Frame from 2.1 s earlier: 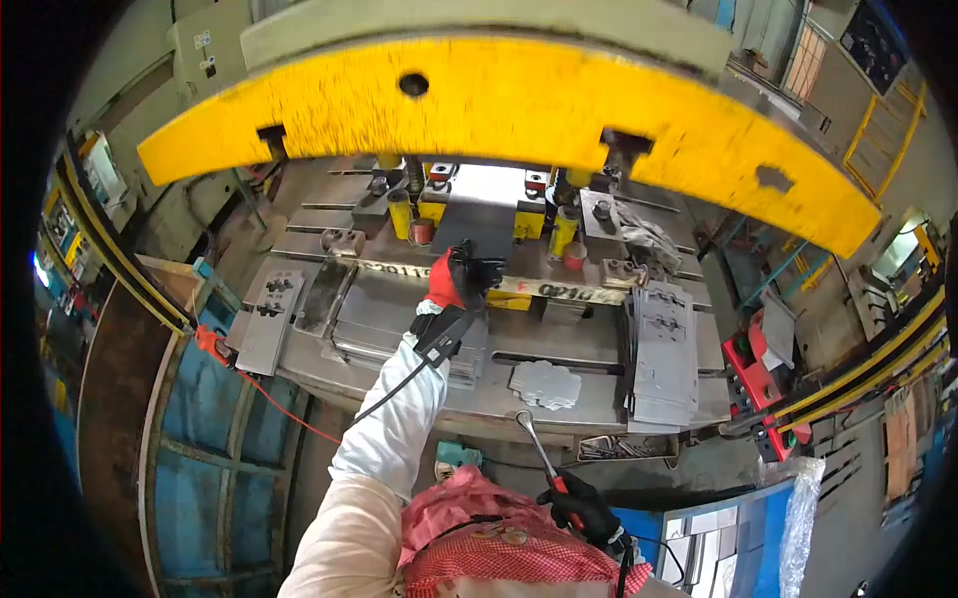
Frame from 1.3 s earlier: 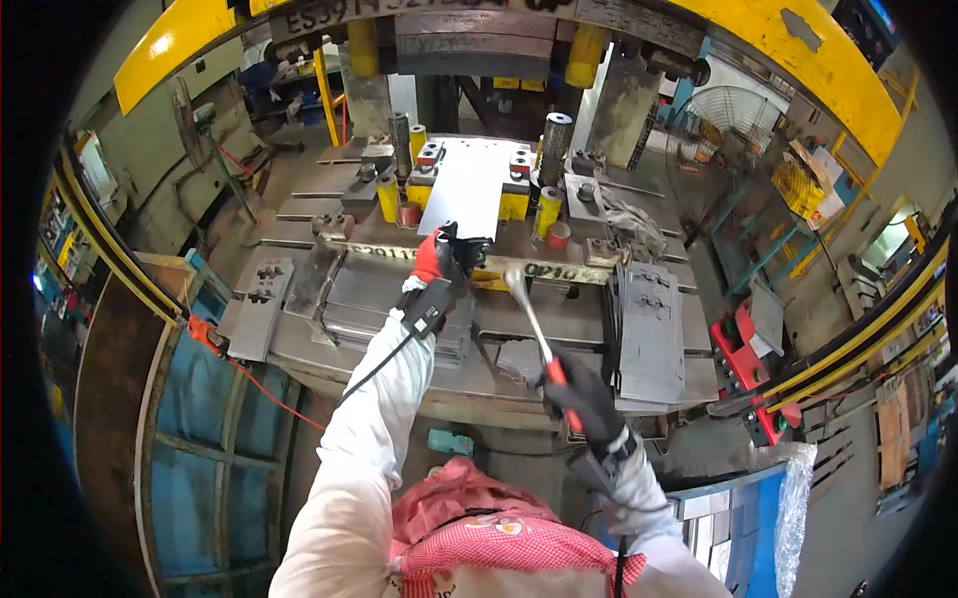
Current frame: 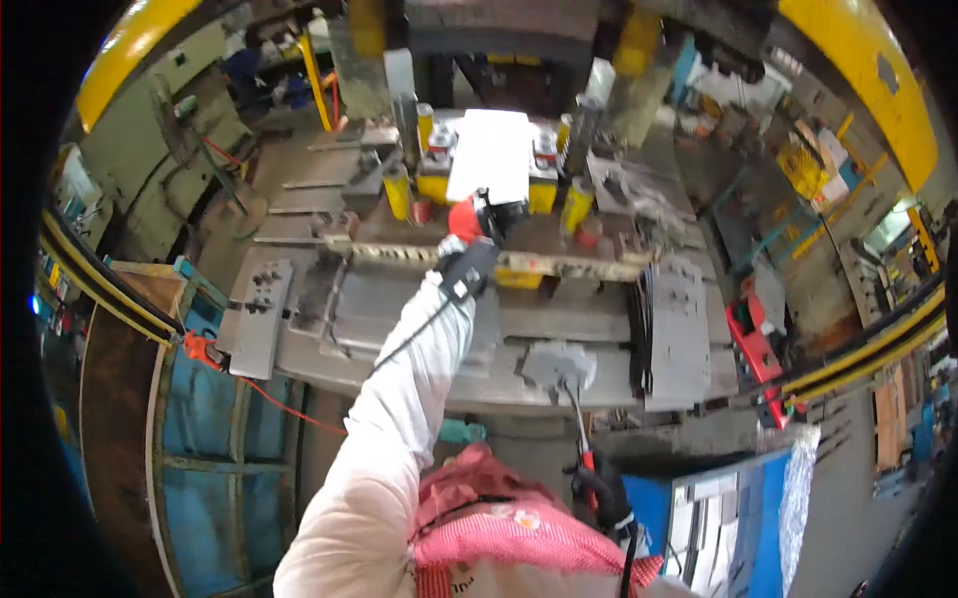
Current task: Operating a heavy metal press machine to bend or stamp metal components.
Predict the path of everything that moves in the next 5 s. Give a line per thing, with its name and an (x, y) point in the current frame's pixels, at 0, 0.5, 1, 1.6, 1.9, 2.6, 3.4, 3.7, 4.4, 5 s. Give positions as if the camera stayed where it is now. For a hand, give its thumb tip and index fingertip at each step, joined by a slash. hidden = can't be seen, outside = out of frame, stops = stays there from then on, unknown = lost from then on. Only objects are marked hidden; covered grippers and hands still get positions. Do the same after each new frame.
red-handled magnetic pickup tool: (584, 444) (592, 429) (590, 426) (554, 453) (555, 453) (547, 449) (553, 404) (543, 185) (597, 408) (614, 416)
rectangular metal sheet: (491, 155) (490, 164) (490, 164) (490, 164) (490, 164) (490, 164) (490, 164) (490, 164) (490, 164) (487, 188)
stamped metal blank: hidden hidden hidden hidden hidden hidden hidden hidden (560, 342) (556, 366)
left hand: (479, 186)/(503, 193) (458, 257)/(472, 271) (348, 399)/(324, 381) (350, 392)/(336, 366) (351, 391)/(336, 365) (352, 392)/(338, 365) (352, 390)/(337, 365) (355, 392)/(339, 367) (366, 331)/(368, 321) (432, 215)/(428, 207)
right hand: (581, 471)/(580, 449) (592, 457)/(589, 436) (590, 457)/(588, 434) (562, 484)/(556, 452) (565, 486)/(556, 450) (556, 481)/(549, 442) (562, 444)/(553, 405) (550, 203)/(534, 195) (599, 440)/(595, 412) (605, 454)/(613, 414)

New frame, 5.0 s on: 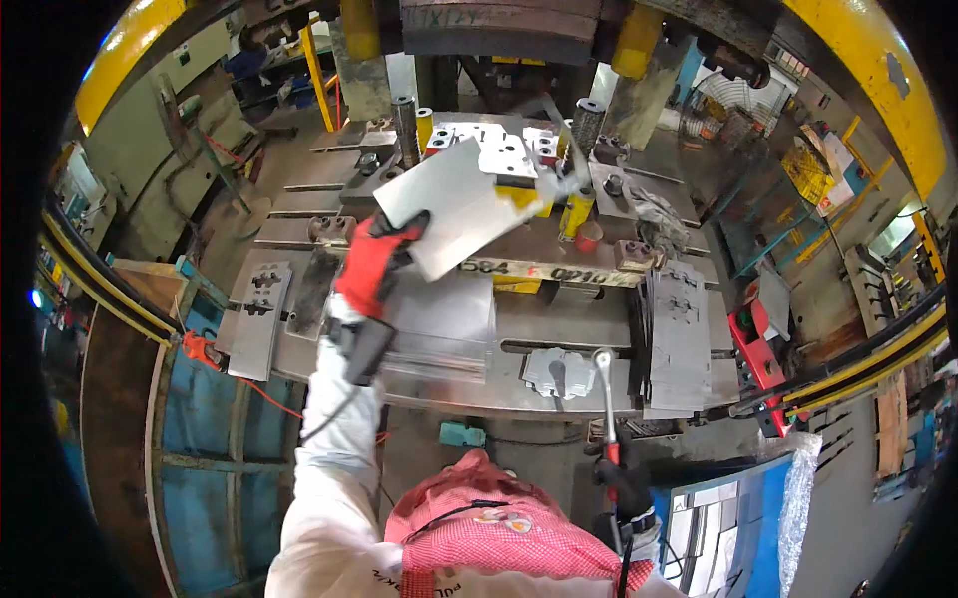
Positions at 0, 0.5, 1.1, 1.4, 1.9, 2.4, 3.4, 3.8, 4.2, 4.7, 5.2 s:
red-handled magnetic pickup tool: (611, 426) (513, 414) (538, 239) (531, 219) (531, 213) (576, 419) (575, 466) (564, 465) (562, 466) (579, 426) (542, 214)
rectangular metal sheet: (479, 191) (426, 370) (486, 200) (473, 186) (469, 183) (479, 184) (484, 187) (483, 185) (480, 217) (478, 190) (473, 209)
left hand: (422, 219)/(418, 211) (406, 274)/(421, 270) (424, 266)/(471, 269) (450, 245)/(488, 249) (458, 224)/(488, 225) (462, 229)/(488, 230) (454, 226)/(480, 229) (453, 228)/(481, 228) (454, 231)/(479, 225) (443, 229)/(475, 229) (474, 274)/(481, 252)
right hand: (601, 465)/(610, 424) (546, 471)/(531, 409) (536, 261)/(535, 249) (534, 232)/(528, 234) (533, 226)/(524, 224) (579, 457)/(578, 420) (583, 498)/(575, 467) (573, 495)/(563, 467) (571, 498)/(563, 464) (587, 469)/(578, 427) (546, 239)/(538, 227)

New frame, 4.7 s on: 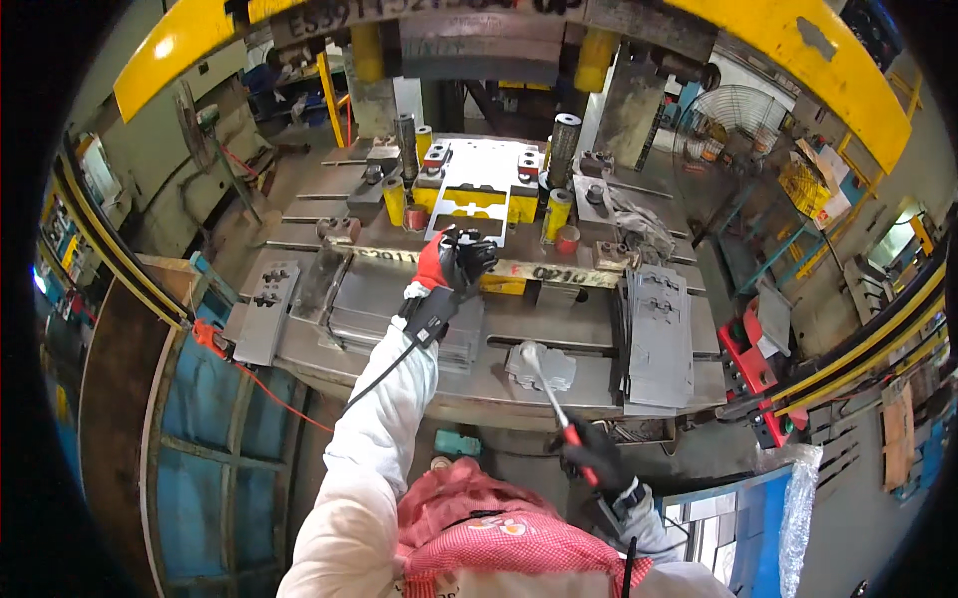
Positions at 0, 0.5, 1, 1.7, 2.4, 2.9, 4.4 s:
red-handled magnetic pickup tool: (560, 413) (530, 215) (573, 372) (570, 413) (508, 320) (514, 443) (530, 285)
rectangular metal sheet: (474, 191) (468, 206) (352, 312) (122, 456) hidden hidden hidden
rectangular metal sheet: (376, 296) (376, 296) (376, 296) (376, 296) (376, 296) (398, 326) (475, 189)
stamped metal blank: hidden (488, 160) (537, 288) (551, 359) (539, 368) stops
left hand: (446, 230)/(475, 231) (471, 269)/(479, 251) (318, 405)/(323, 396) (145, 385)/(154, 376) (338, 395)/(352, 381) (417, 384)/(420, 368) (457, 227)/(481, 235)
right hand: (565, 453)/(560, 415) (532, 235)/(527, 227) (572, 413)/(571, 374) (569, 441)/(571, 424) (513, 345)/(511, 332) (526, 482)/(519, 442) (540, 306)/(527, 295)

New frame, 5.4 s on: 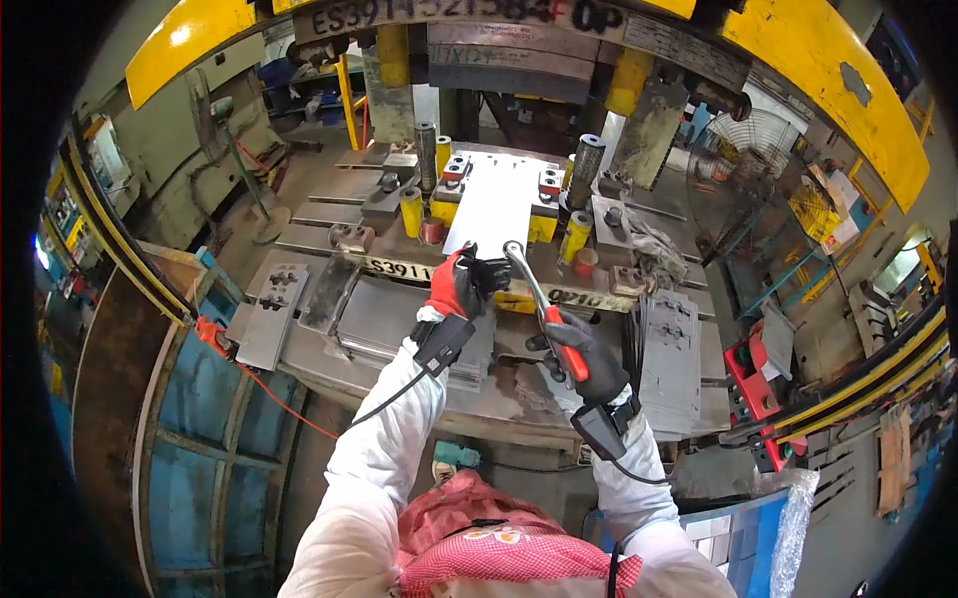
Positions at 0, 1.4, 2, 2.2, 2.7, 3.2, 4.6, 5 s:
red-handled magnetic pickup tool: (545, 306) (564, 452) (565, 452) (567, 450) (573, 321) (539, 218) (575, 454) (576, 449)
rectangular metal sheet: (493, 206) (494, 209) (488, 238) (492, 226) (494, 209) (483, 217) (500, 189) (500, 189)
stamped metal blank: hidden hidden hidden hidden hidden (517, 155) (552, 392) (547, 387)
left hand: (469, 244)/(489, 251) (471, 244)/(491, 250) (467, 247)/(484, 245) (467, 246)/(486, 242) (469, 243)/(493, 252) (461, 250)/(488, 262) (342, 339)/(335, 322) (342, 383)/(333, 361)
right hand: (554, 329)/(544, 320) (570, 480)/(561, 462) (569, 480)/(563, 453) (570, 481)/(566, 449) (576, 350)/(566, 335) (536, 238)/(535, 227) (574, 474)/(575, 456) (572, 478)/(572, 450)

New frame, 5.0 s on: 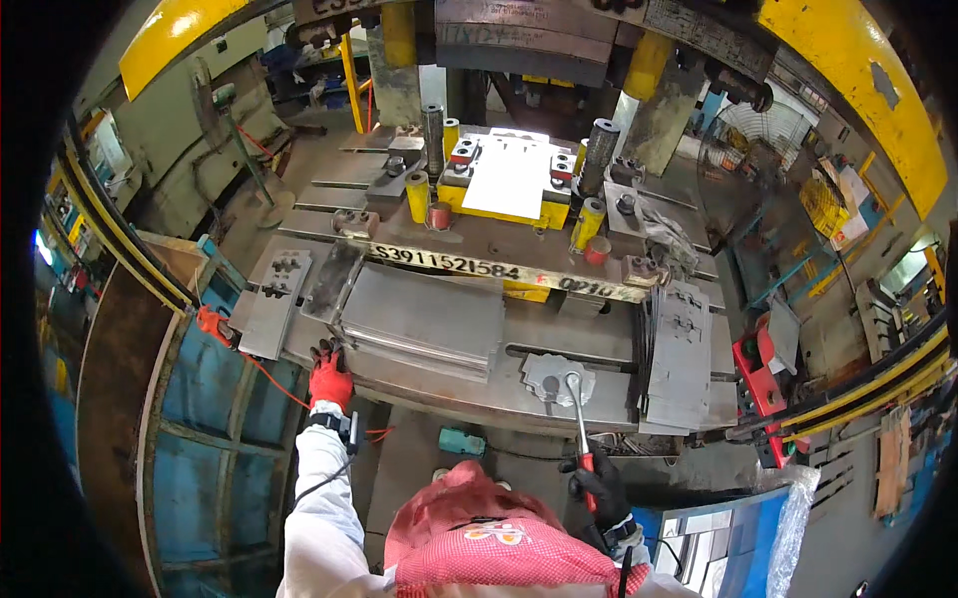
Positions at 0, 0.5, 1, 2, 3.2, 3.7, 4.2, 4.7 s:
red-handled magnetic pickup tool: (584, 443) (545, 464) (550, 460) (540, 460) (497, 353) (527, 308) (524, 160) (540, 186)
right hand: (580, 472)/(580, 443) (548, 494)/(545, 462) (552, 493)/(551, 461) (545, 492)/(542, 452) (494, 401)/(495, 365) (519, 345)/(514, 324) (535, 162)/(512, 151) (553, 186)/(528, 174)

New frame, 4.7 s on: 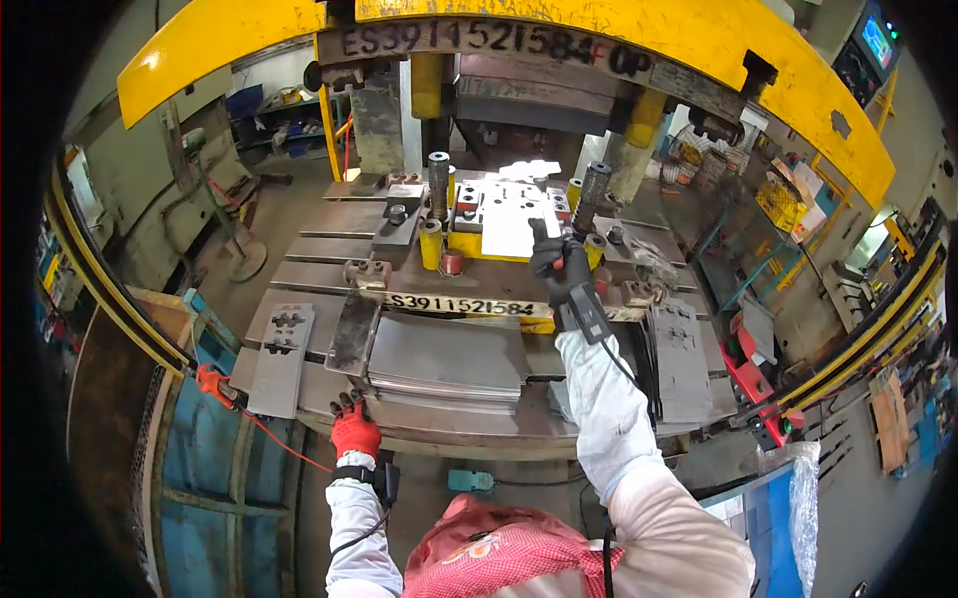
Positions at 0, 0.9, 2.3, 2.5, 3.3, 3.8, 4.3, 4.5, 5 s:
red-handled magnetic pickup tool: (551, 229) (602, 425) (594, 443) (593, 447) (609, 453) (594, 444) (574, 426) (575, 334) (559, 264)
rectangular metal sheet: (515, 218) (515, 218) (515, 218) (515, 218) (518, 215) (475, 393) (522, 368) (527, 287) (515, 236)
stamped metal blank: (528, 170) (590, 359) (584, 395) stops
left hand: (369, 421)/(359, 397) (362, 421)/(352, 397) (348, 421)/(334, 398) (338, 406)/(306, 385) (520, 268)/(512, 254) (437, 317)/(449, 305) (465, 255)/(487, 244) (391, 259)/(400, 249) (420, 380)/(420, 359)
right hand: (562, 228)/(539, 218) (604, 472)/(592, 439) (573, 473)/(576, 466) (578, 477)/(580, 471) (595, 482)/(597, 473) (599, 478)/(601, 437) (581, 467)/(574, 424) (580, 371)/(575, 339) (565, 275)/(553, 272)

